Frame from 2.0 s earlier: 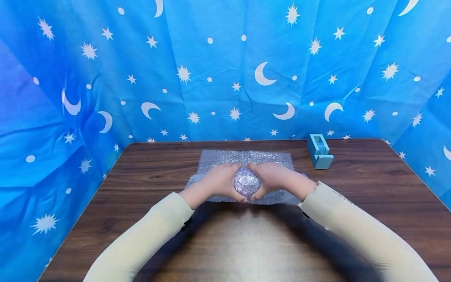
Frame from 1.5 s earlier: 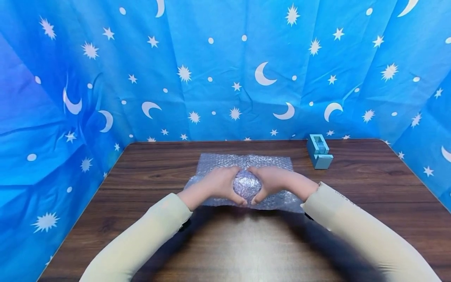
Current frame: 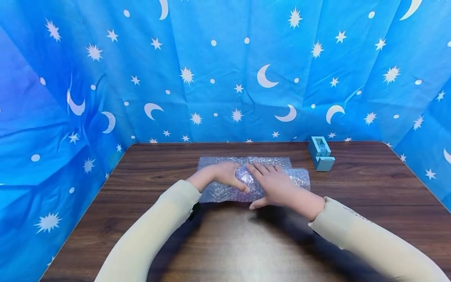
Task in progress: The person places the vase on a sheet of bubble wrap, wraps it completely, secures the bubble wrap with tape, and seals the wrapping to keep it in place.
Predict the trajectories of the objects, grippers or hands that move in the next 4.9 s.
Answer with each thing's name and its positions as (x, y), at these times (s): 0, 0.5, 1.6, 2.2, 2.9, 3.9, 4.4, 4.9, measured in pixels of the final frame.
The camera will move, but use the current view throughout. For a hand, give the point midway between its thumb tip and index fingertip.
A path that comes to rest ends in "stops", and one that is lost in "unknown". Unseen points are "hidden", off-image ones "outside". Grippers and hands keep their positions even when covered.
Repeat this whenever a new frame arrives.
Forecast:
right hand: (238, 183) (237, 180) (237, 178) (238, 179) (236, 179) (238, 171) (238, 175) (241, 173)

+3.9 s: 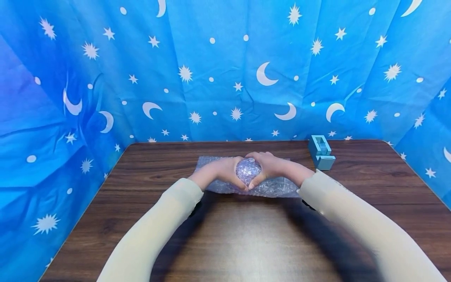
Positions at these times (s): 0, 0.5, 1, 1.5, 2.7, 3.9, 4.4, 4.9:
left hand: (237, 176) (237, 173) (236, 168) (228, 161) (233, 167) (233, 167) (233, 173) (233, 173)

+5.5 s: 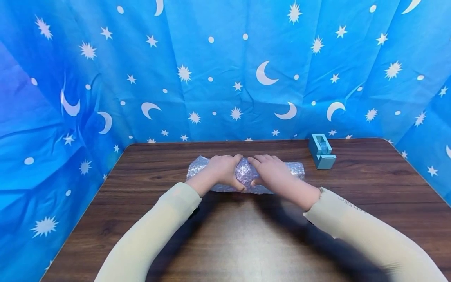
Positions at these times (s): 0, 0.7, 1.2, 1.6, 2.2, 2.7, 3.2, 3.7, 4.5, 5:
vase in clear bubble wrap: (245, 172) (244, 170) (244, 169) (244, 168) (244, 167) (243, 166) (244, 164) stops
left hand: (234, 171) (234, 168) (234, 166) (234, 164) (237, 161) (234, 166) (234, 165) (237, 164) (235, 162) (234, 161)
right hand: (240, 171) (240, 173) (240, 171) (240, 168) (240, 166) (240, 164) (240, 164) (239, 158) stops

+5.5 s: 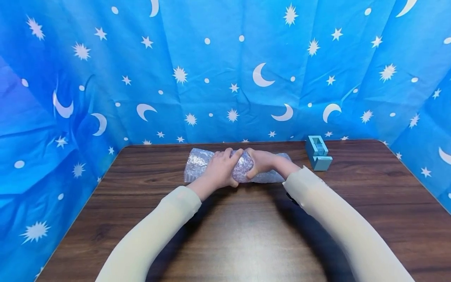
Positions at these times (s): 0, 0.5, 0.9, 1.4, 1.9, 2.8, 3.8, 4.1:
vase in clear bubble wrap: (242, 166) (243, 178) (244, 176) (244, 177) (243, 177) (243, 173) (244, 169) (243, 167)
left hand: (231, 166) (233, 176) (232, 171) (233, 169) (232, 168) (233, 166) stops
right hand: (234, 166) (235, 174) (239, 169) (240, 168) (237, 175) (238, 172) (238, 166) (238, 165)

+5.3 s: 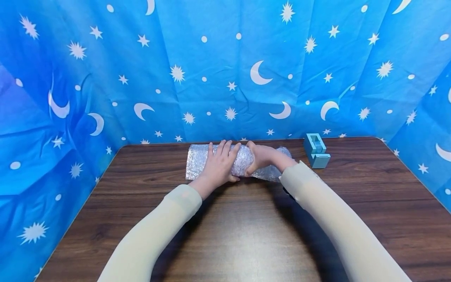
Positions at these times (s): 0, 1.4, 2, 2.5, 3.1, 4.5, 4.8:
vase in clear bubble wrap: (242, 161) (242, 170) (241, 174) (242, 173) (240, 170) stops
left hand: (230, 161) (230, 170) (229, 172) (230, 171) (229, 166) (233, 172) (234, 171)
right hand: (236, 160) (235, 170) (233, 170) (236, 173) (237, 171) (244, 167) (244, 164)

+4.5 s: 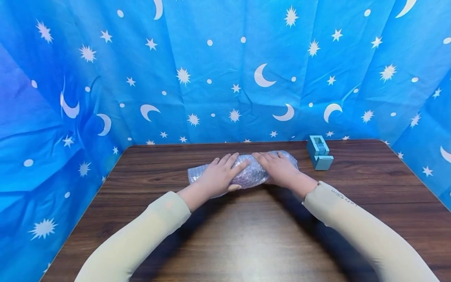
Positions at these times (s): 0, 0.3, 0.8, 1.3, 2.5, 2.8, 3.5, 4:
left hand: (237, 173) (237, 172) (239, 167) (236, 168) (237, 180) stops
right hand: (247, 167) (248, 165) (244, 169) (239, 163) (238, 160) (243, 163) (242, 162) (280, 150)

